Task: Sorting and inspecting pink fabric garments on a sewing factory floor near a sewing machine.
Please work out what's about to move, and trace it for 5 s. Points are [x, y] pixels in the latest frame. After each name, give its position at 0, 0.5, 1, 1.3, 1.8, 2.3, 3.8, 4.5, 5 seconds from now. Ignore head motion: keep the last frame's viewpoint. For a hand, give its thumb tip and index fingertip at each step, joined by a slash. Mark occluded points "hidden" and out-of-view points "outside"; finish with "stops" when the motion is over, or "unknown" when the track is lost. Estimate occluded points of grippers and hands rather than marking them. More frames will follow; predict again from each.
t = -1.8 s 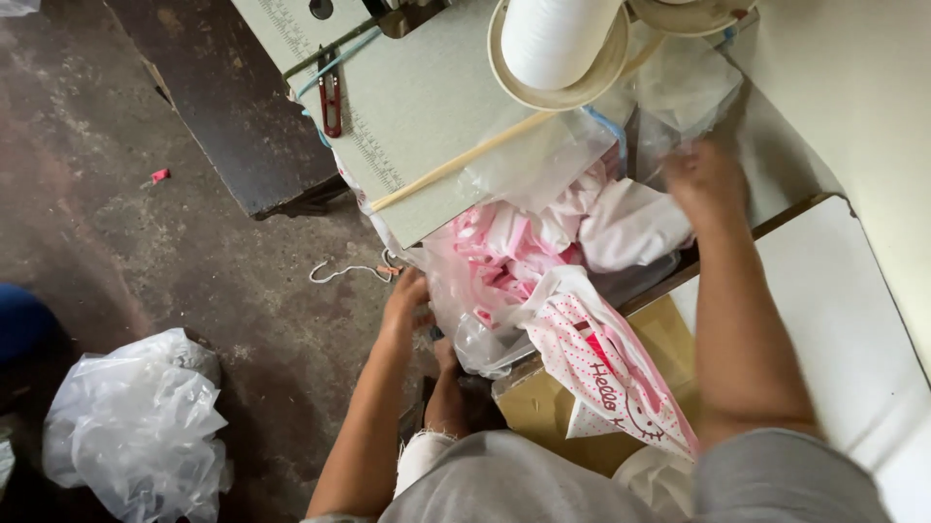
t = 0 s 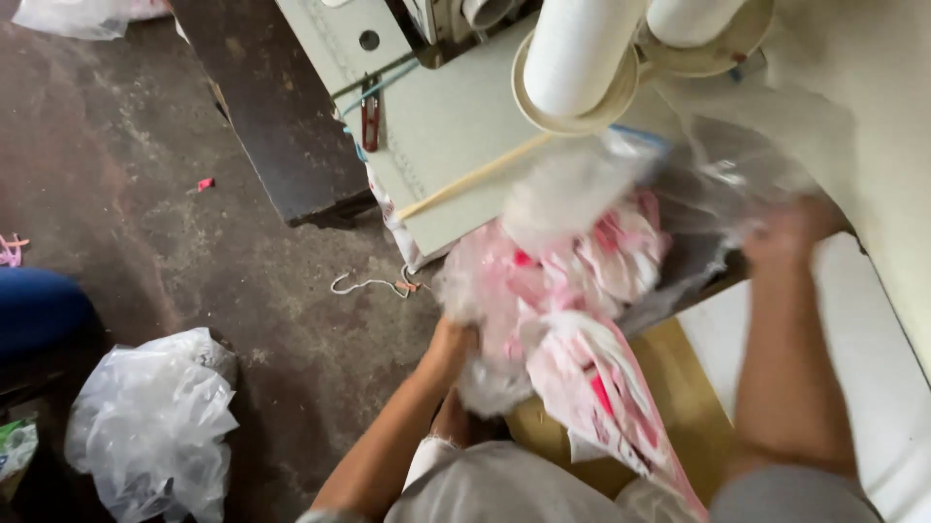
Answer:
large clear plastic bag of pink garments: [582, 247] [586, 241] [569, 259] [591, 271] [594, 252] [608, 250] [564, 262] [561, 256] [556, 255]
left hand: [471, 332]/[476, 316] [472, 318]/[478, 325] [474, 318]/[482, 329] [466, 410]/[467, 406] [550, 301]/[569, 288] [540, 233]/[551, 237] [499, 204]/[518, 178] [488, 169]/[505, 142] [499, 163]/[498, 122]
right hand: [750, 212]/[776, 196] [749, 240]/[750, 234] [749, 227]/[751, 221] [922, 193]/[907, 201] [771, 223]/[783, 206] [674, 237]/[676, 225] [655, 200]/[648, 189] [720, 78]/[710, 75] [656, 96]/[666, 84]

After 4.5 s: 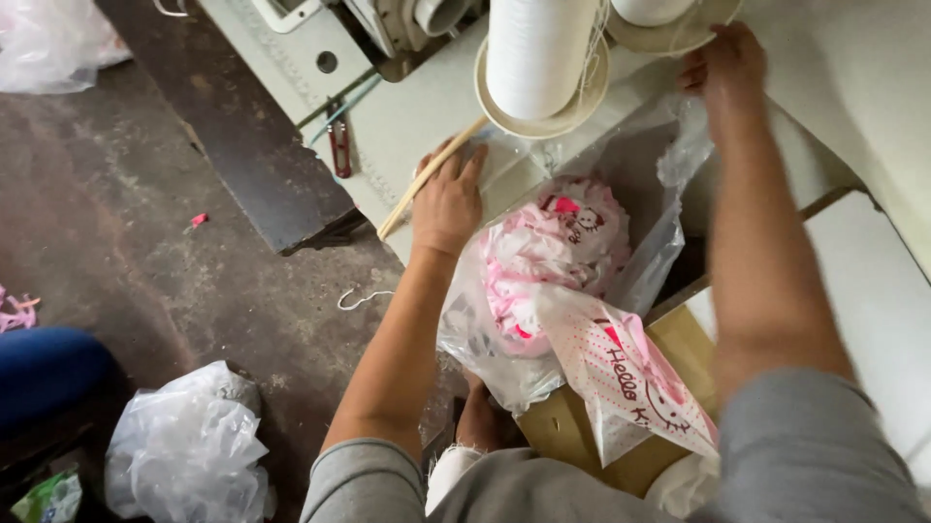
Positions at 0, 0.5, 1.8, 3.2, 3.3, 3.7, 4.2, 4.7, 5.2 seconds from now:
large clear plastic bag of pink garments: [560, 254] [554, 256] [548, 264] [532, 267] [534, 275] [529, 268] [541, 269] [517, 298] [521, 271]
pink dotted Hello Kitty garment: [626, 375] [626, 375] [626, 375] [626, 375] [626, 375] [601, 379] [617, 374] [622, 314] [663, 343]
left hand: [470, 177]/[484, 146] [481, 169]/[474, 125] [492, 177]/[476, 130] [422, 231]/[446, 205] [419, 232]/[443, 205] [405, 281]/[416, 251] [437, 331]/[451, 327] [446, 383]/[465, 363] [490, 367]/[510, 336]
right hand: [708, 46]/[696, 43] [639, 77]/[648, 63] [559, 138]/[564, 141] [631, 90]/[644, 107] [623, 104]/[634, 109] [576, 318]/[575, 287] [616, 342]/[616, 332] [628, 327]/[623, 304] [517, 371]/[516, 329]

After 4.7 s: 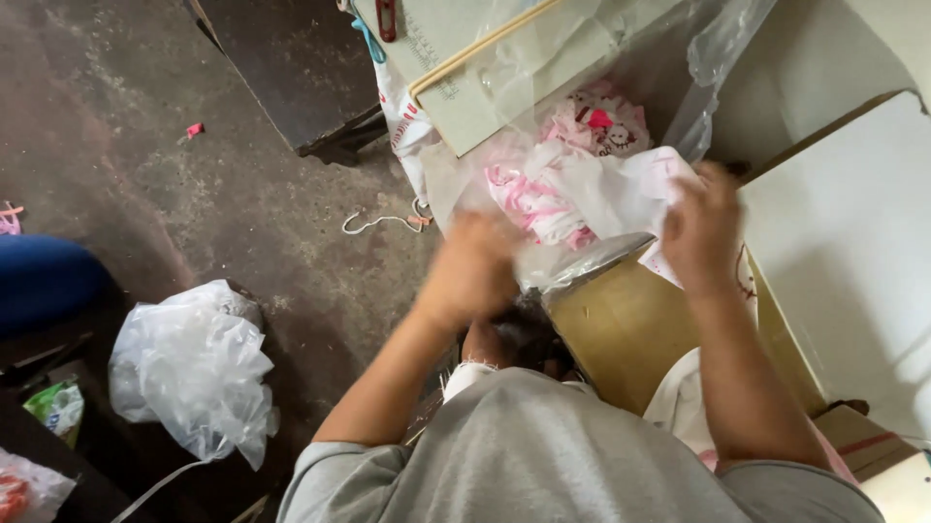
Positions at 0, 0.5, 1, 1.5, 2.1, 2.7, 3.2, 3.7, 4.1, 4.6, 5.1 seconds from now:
large clear plastic bag of pink garments: [575, 160] [562, 158] [570, 149] [572, 149] [566, 160] [635, 306] stops
pink dotted Hello Kitty garment: [662, 203] [699, 233] [699, 233] [704, 200] [708, 211] [788, 271] stops
pink dotted Hello Kitty garment: hidden hidden hidden [723, 432] [723, 432] [786, 453] [881, 452] stops
left hand: [493, 251]/[513, 231] [522, 257]/[543, 229] [489, 216]/[496, 211] [479, 220]/[484, 181] [540, 271]/[561, 263] [668, 391]/[709, 363] [670, 456]/[679, 445] [719, 356]/[718, 344] [706, 423]/[727, 423] outside [590, 484]/[603, 475]
right hand: [669, 212]/[670, 185] [549, 263]/[548, 224] [577, 230]/[574, 221] [625, 229]/[627, 224] [699, 260]/[724, 233] [767, 417]/[777, 416] outside outside outside outside outside

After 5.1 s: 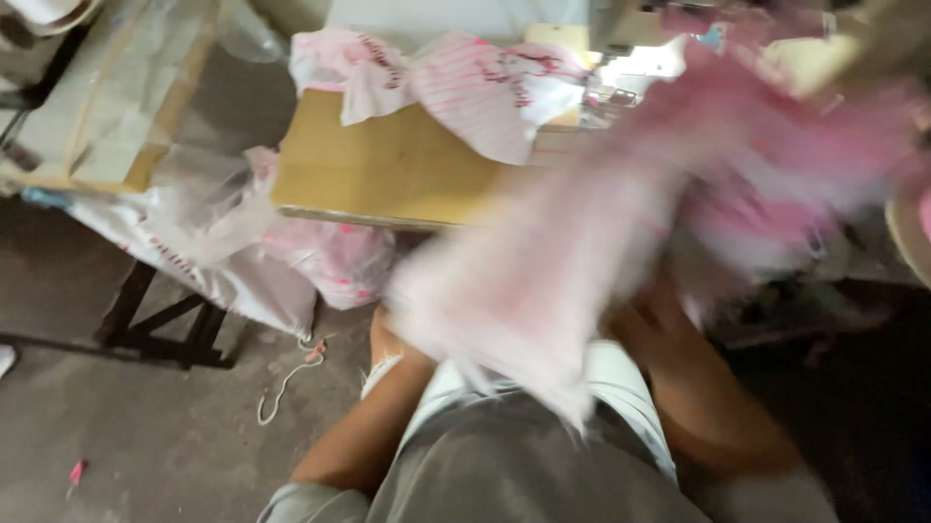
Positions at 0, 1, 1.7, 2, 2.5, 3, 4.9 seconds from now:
stack of white garments with pink trim: [582, 240] [344, 128] [354, 138] stops
white and pink Hello Kitty top: hidden [350, 128] [421, 144] [521, 213] [540, 192] [549, 182] [530, 66]
left hand: [454, 321]/[464, 308] [382, 232]/[378, 221] [400, 140]/[379, 142] [548, 149]/[567, 126] [585, 140]/[583, 103] [510, 175]/[508, 159] [494, 262]/[501, 226]
right hand: [582, 267]/[612, 188] [430, 153]/[422, 148] [503, 170]/[499, 156] [580, 204]/[577, 206] [619, 191]/[616, 197] [610, 213]/[611, 216] [530, 137]/[523, 133]

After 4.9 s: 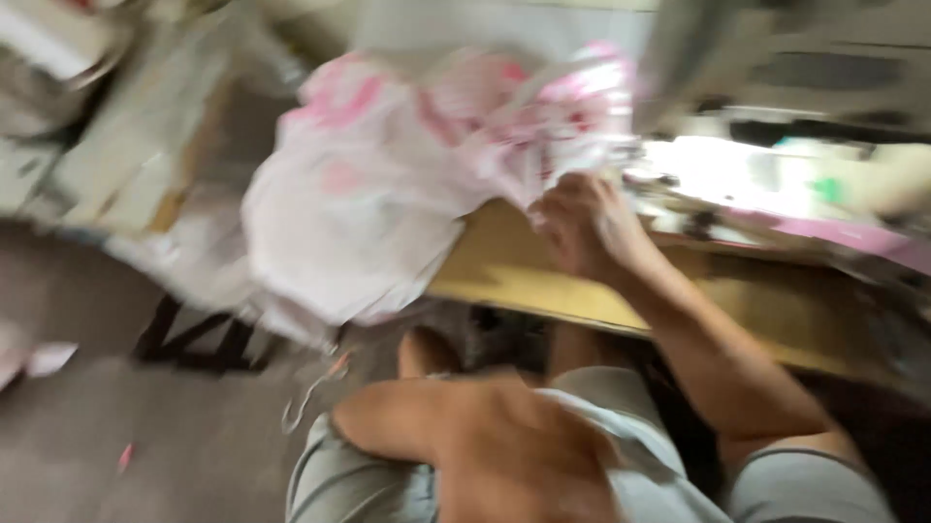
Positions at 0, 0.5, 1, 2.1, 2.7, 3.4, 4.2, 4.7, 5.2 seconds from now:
white and pink Hello Kitty top: [553, 131] [565, 109] [561, 106] [561, 106] [561, 106] hidden hidden hidden hidden
white and pink Hello Kitty top: [356, 196] [356, 196] [359, 197] [521, 264] [562, 260] [562, 194] [560, 143] [550, 133] [555, 110]
left hand: [493, 379]/[503, 337] outside/[593, 512] [423, 258]/[432, 233] [591, 218]/[617, 188] [612, 195]/[615, 174] [545, 125]/[536, 101] [534, 197]/[554, 191] [456, 169]/[462, 134] [386, 254]/[390, 255]
right hand: [552, 203]/[544, 196] [526, 147]/[528, 140] [531, 169]/[526, 179] [620, 263]/[619, 265] [634, 256]/[637, 253] [614, 275]/[607, 281] [632, 217]/[625, 201] [577, 198]/[577, 175] [435, 231]/[424, 208]

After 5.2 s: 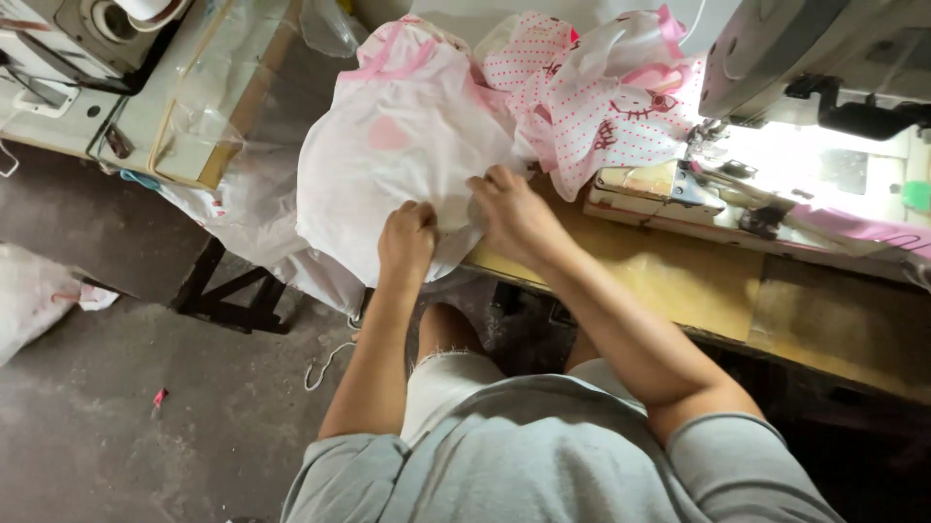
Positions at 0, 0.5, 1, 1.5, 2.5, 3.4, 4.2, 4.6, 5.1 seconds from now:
white and pink Hello Kitty top: [415, 163] [518, 219] [621, 261] [619, 244] [618, 190] [608, 87] [612, 79] stops
white and pink Hello Kitty top: hidden hidden [404, 163] [404, 163] [404, 163] [404, 163] [405, 130] [564, 283] [580, 254]
left hand: [428, 229]/[432, 231] [543, 179]/[542, 157] [682, 196]/[694, 158] [568, 212]/[571, 193] [560, 256]/[596, 221] [515, 248]/[518, 220] [372, 216]/[361, 212] [630, 209]/[659, 179] [670, 194]/[671, 152]
right hand: [482, 210]/[473, 186] [613, 236]/[605, 212] [701, 271]/[699, 276] [680, 289]/[676, 293] [671, 273]/[688, 237] [582, 147]/[582, 131] [484, 176]/[471, 158] [656, 278]/[647, 263] [683, 281]/[677, 269]

